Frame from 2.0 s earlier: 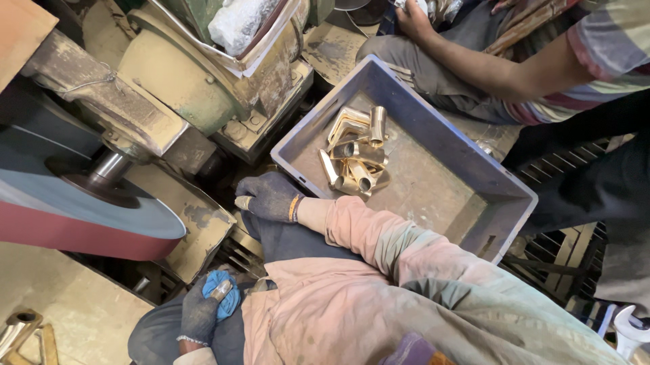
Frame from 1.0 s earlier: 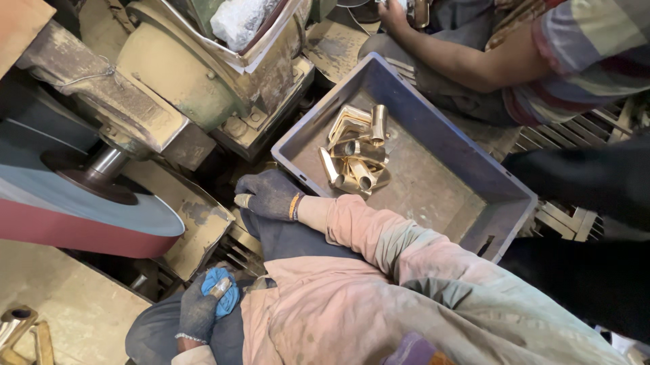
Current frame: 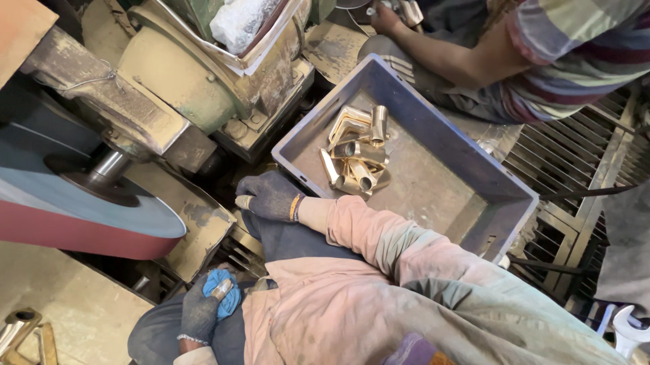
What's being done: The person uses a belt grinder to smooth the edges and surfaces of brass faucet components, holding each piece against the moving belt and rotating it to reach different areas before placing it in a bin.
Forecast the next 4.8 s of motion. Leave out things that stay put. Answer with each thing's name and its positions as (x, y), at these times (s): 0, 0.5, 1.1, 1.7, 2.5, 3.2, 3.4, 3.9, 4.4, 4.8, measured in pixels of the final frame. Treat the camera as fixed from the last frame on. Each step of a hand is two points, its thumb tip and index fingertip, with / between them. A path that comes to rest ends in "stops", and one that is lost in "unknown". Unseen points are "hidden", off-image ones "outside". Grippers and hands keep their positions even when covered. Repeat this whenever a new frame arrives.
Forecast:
brass faucet body with spout: (49, 350) (49, 350) (49, 350) (49, 350) (49, 350) (49, 350) (49, 350) (49, 350) (49, 350) outside
small blue cloth: (223, 292) (224, 294) (225, 292) (224, 292) (224, 291) (227, 292) (223, 294) (152, 351) outside outside
left hand: (226, 283)/(224, 271) (229, 283)/(228, 270) (228, 283)/(227, 271) (227, 284)/(226, 270) (227, 282)/(225, 270) (231, 284)/(223, 272) (225, 285)/(219, 276) (133, 349)/(126, 343) outside (97, 358)/outside
right hand: (238, 201)/(240, 195) (238, 202)/(241, 196) (238, 202)/(241, 195) (238, 202)/(241, 196) (238, 201)/(240, 196) (236, 204)/(238, 200) (236, 207)/(238, 203) (239, 209)/(240, 203) (239, 213)/(241, 209) (234, 216)/(235, 211)

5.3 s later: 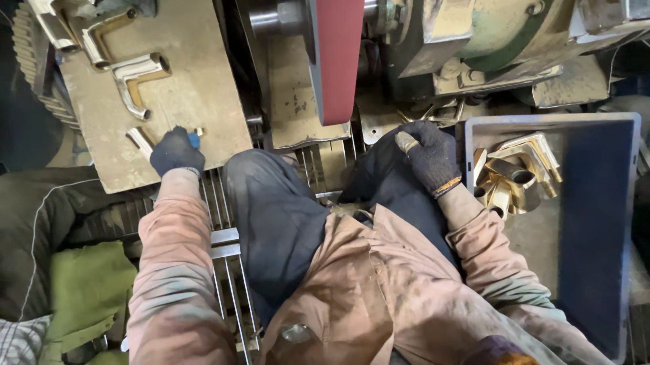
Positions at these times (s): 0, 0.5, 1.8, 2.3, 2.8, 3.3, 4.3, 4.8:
brass faucet body with spout: (162, 152) (218, 194) (433, 184) (428, 192) (436, 186) (442, 183) (434, 184) (425, 202)
small blue cloth: (193, 140) (167, 176) (411, 364) hidden hidden hidden hidden (251, 223)
left hand: (193, 141)/(185, 139) (161, 164)/(142, 145) (281, 272)/(273, 244) (277, 252)/(271, 227) (263, 235)/(258, 214) unknown
right hand: (399, 136)/(404, 132) (401, 139)/(406, 134) (452, 157)/(435, 145) (447, 165)/(429, 152) (455, 153)/(433, 141) (447, 138)/(423, 133) (455, 152)/(431, 140) (450, 186)/(433, 163)

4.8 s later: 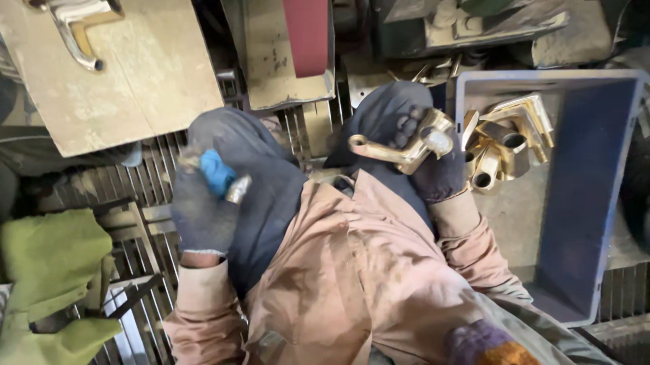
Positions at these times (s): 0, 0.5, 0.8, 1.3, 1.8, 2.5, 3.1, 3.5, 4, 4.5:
brass faucet body with spout: (405, 157) (367, 177) (353, 177) (360, 176) (333, 172) (308, 178) (281, 98) (277, 93) (279, 96) (275, 89)
small blue cloth: (215, 172) (316, 176) (305, 181) (307, 176) (317, 187) (293, 186) (263, 115) (263, 113) (267, 123) (264, 114)
left hand: (236, 177)/(224, 171) (323, 181)/(327, 157) (310, 170)/(316, 172) (317, 171)/(317, 150) (319, 158)/(331, 168) (279, 159)/(297, 149) (269, 97)/(269, 81) (259, 81)/(263, 78) (259, 77)/(271, 94) (255, 78)/(268, 86)
right hand: (430, 134)/(415, 111) (410, 147)/(386, 140) (367, 188)/(361, 145) (366, 183)/(364, 158) (339, 190)/(330, 161) (356, 159)/(347, 130) (332, 91)/(331, 61) (326, 88)/(326, 74) (322, 89)/(320, 86) (326, 83)/(328, 70)

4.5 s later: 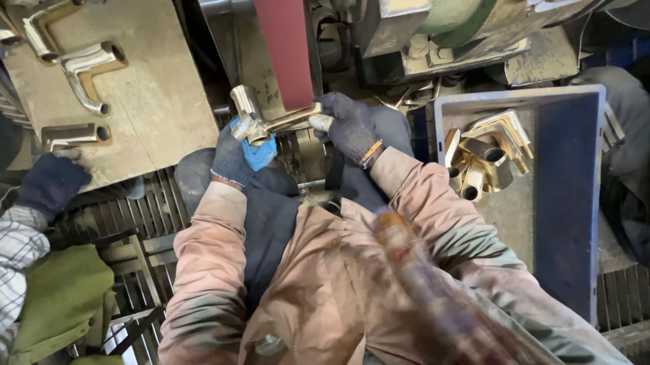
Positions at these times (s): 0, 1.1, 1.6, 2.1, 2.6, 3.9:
brass faucet body with spout: (265, 126) (277, 128) (274, 122) (284, 130) (288, 126) (295, 127)
small blue cloth: (257, 149) (268, 151) (267, 146) (276, 150) (282, 150) (286, 150)
left hand: (247, 118)/(259, 124) (255, 112)/(262, 116) (254, 110)/(263, 115) (265, 111)/(276, 127) (266, 108)/(279, 121) (280, 114)/(288, 124)
right hand: (312, 118)/(313, 106) (317, 118)/(318, 115) (323, 117)/(322, 108) (322, 118)/(327, 122) (333, 114)/(333, 110) (331, 116)/(334, 120)

